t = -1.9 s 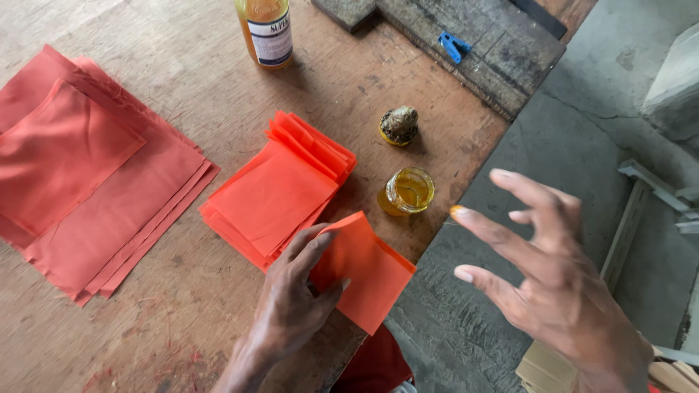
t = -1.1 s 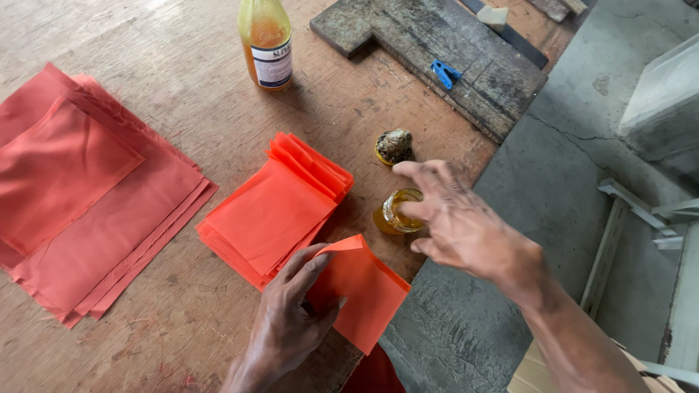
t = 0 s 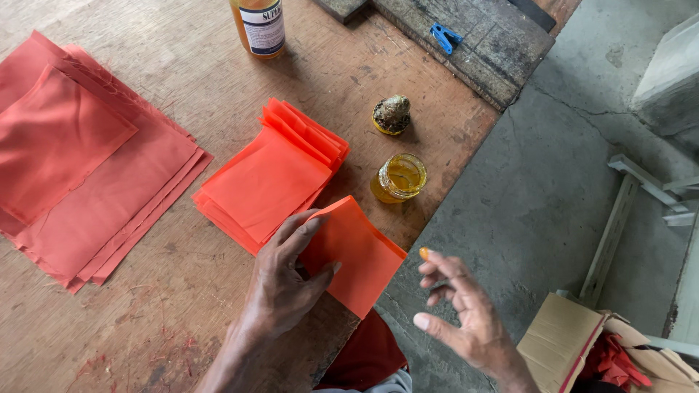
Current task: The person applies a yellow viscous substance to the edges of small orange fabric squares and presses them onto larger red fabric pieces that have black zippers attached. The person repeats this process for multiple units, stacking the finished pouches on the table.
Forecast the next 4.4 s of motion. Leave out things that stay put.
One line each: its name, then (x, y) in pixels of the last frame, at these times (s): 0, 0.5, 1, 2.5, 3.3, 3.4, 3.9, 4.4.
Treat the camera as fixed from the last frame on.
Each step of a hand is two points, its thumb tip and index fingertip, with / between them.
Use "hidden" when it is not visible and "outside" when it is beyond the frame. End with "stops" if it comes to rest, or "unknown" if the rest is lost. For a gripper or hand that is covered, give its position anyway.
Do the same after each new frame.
small orange fabric piece: (353, 254) (356, 262) (360, 270) (347, 272) (366, 264) (355, 273) (343, 286) (341, 284)
left hand: (334, 267)/(325, 215) (337, 275)/(329, 222) (342, 281)/(334, 231) (293, 270)/(315, 257) (358, 327)/(335, 278) (348, 334)/(327, 290) (331, 351)/(317, 301) (328, 345)/(318, 298)
right hand: (418, 317)/(427, 254) (402, 339)/(399, 294) (397, 345)/(407, 283) (435, 294)/(447, 258) (496, 328)/(544, 284) (484, 327)/(525, 283) (422, 314)/(442, 270) (403, 303)/(410, 258)

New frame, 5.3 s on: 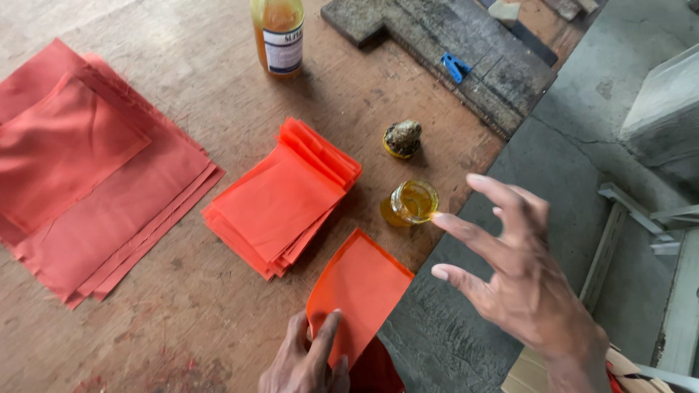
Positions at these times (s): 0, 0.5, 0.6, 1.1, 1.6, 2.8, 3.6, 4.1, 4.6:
left hand: (337, 367)/(335, 309) (336, 356)/(333, 311) (338, 356)/(336, 308) (339, 361)/(334, 306) (332, 369)/(332, 316) (331, 373)/(334, 320) (308, 290)/(296, 260) (359, 268)/(337, 275) (377, 271)/(369, 230)
right hand: (435, 279)/(439, 223) (413, 242)/(411, 211) (424, 240)/(415, 205) (506, 287)/(565, 251) (405, 355)/(420, 284) outside/(361, 360) outside/(341, 373) (430, 337)/(407, 305) (411, 358)/(389, 324)

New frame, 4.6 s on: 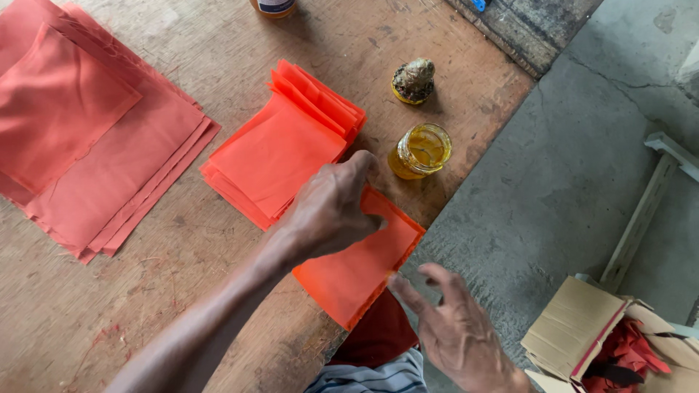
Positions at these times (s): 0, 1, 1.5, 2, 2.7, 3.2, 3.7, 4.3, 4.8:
small orange fabric piece: (357, 258) (423, 284) (363, 231) (358, 226) (375, 233) (384, 233) (374, 230) (364, 225) (361, 225)
left hand: (378, 226)/(371, 184) (395, 259)/(393, 248) (343, 218)/(338, 212) (338, 215)/(335, 206) (365, 226)/(362, 221) (378, 226)/(372, 221) (364, 220)/(361, 213) (343, 212)/(337, 203) (340, 208)/(335, 201)
right hand: (419, 316)/(393, 282) (567, 303)/(615, 269) (446, 224)/(438, 159) (425, 187)/(417, 133) (433, 293)/(442, 227) (416, 303)/(426, 233) (417, 306)/(402, 267) (437, 310)/(405, 275) (425, 322)/(389, 293)

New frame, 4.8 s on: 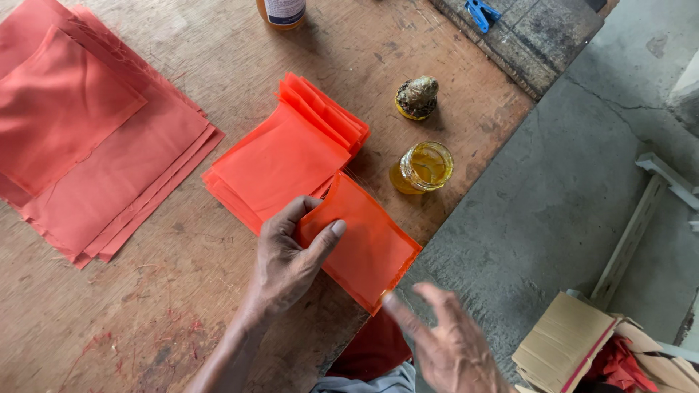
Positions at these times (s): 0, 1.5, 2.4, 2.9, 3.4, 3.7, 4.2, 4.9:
small orange fabric piece: (360, 242) (389, 272) (305, 333) (316, 232) (294, 246) (304, 243) (387, 233) (361, 238)
red fabric panel with black zipper: hidden hidden hidden outside outside outside outside (154, 355)
left hand: (341, 224)/(336, 217) (370, 301)/(366, 279) outside outside outside outside (103, 354)/(90, 314) outside/(81, 349)
right hand: (419, 339)/(385, 309) (442, 336)/(374, 339) (348, 323)/(331, 205) (267, 226)/(301, 142) (249, 208)/(287, 177) (265, 181)/(301, 154) (369, 162)/(385, 141) (362, 167)/(369, 158)

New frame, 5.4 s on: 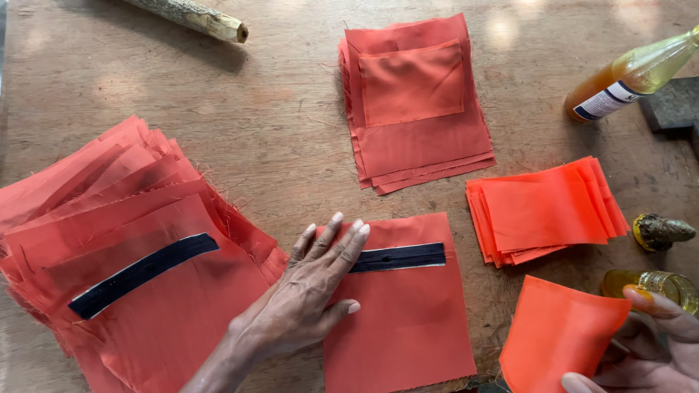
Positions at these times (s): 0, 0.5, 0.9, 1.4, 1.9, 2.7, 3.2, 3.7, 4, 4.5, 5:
small orange fabric piece: (560, 336) (555, 337) (544, 336) (550, 343) (555, 338) (549, 325) (549, 331) stops
red fabric panel with black zipper: (395, 303) (396, 302) (398, 302) (400, 293) (396, 287) (393, 288) stops
left hand: (357, 307)/(362, 227) (354, 294)/(364, 245) (370, 297)/(374, 245) (366, 304)/(370, 232) (418, 330)/(423, 277) (398, 306)/(385, 225) (392, 295)/(368, 202) (386, 300)/(363, 199) (370, 265)/(375, 223) (361, 270)/(366, 204) (363, 268)/(363, 193)
right hand: (612, 296)/(565, 293) (601, 290)/(555, 292) (602, 291)/(552, 295) (603, 290)/(549, 299) (613, 282)/(556, 295) (587, 275)/(537, 290) (586, 286)/(539, 295) (629, 303)/(568, 303) (627, 306)/(568, 304) (593, 292)/(543, 289) (592, 296)/(553, 303)

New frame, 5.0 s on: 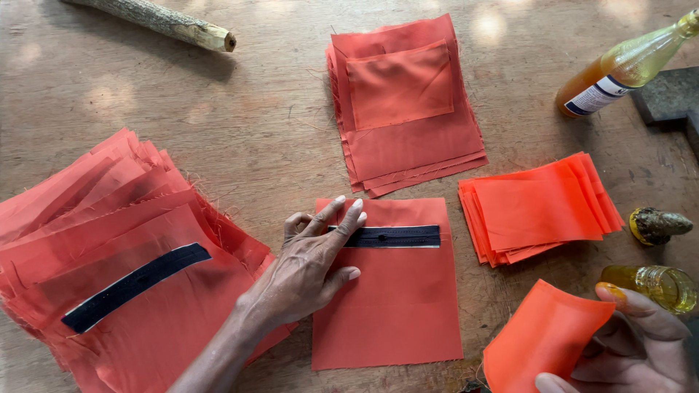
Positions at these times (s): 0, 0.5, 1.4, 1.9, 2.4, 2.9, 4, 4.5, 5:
small orange fabric piece: (546, 336) (547, 343) (549, 343) (532, 355) (536, 343) (505, 302) (471, 302) (435, 296) (424, 298)
left hand: (355, 274)/(351, 198) (356, 283)/(352, 206) (362, 273)/(358, 198) (416, 305)/(438, 302) (364, 274)/(371, 224) (355, 268)/(353, 207) (395, 283)/(414, 272) (366, 295)/(356, 293) (358, 315)/(345, 312)
right hand: (587, 294)/(548, 302) (581, 291)/(536, 295) (652, 329)/(611, 291) (610, 343)/(581, 304) (617, 335)/(589, 296) (572, 277)/(572, 243) (563, 299)/(560, 256) (526, 306)/(546, 259) (505, 291)/(525, 244)

